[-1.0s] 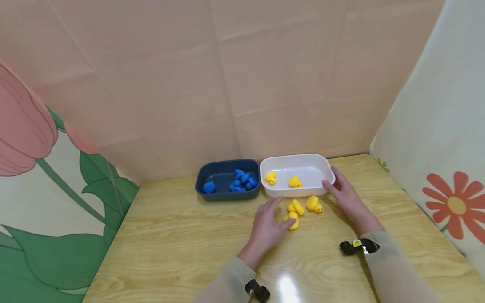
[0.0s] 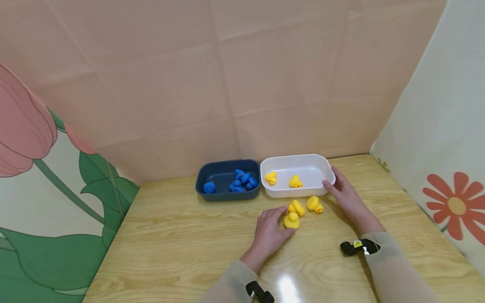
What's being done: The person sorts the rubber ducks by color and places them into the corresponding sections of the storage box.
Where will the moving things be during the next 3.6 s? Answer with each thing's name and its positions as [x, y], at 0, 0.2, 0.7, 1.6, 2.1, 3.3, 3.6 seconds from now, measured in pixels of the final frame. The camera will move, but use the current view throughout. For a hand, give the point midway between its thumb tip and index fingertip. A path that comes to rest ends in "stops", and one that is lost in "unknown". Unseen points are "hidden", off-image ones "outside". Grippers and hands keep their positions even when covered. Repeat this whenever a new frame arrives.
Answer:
yellow rubber duck: [292, 221] [292, 221] [292, 221] [286, 206] [284, 191] [282, 168] [282, 168]
left hand: [301, 218] [301, 219] [301, 219] [295, 205] [294, 191] [292, 168] [293, 167]

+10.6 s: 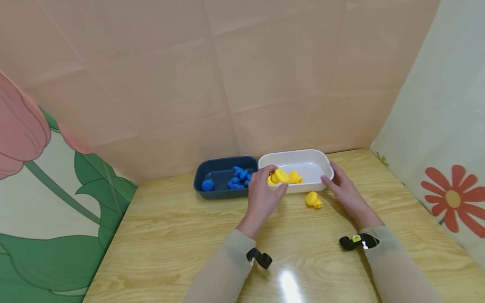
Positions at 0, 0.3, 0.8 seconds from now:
left hand: [292, 176] [293, 171] [295, 166]

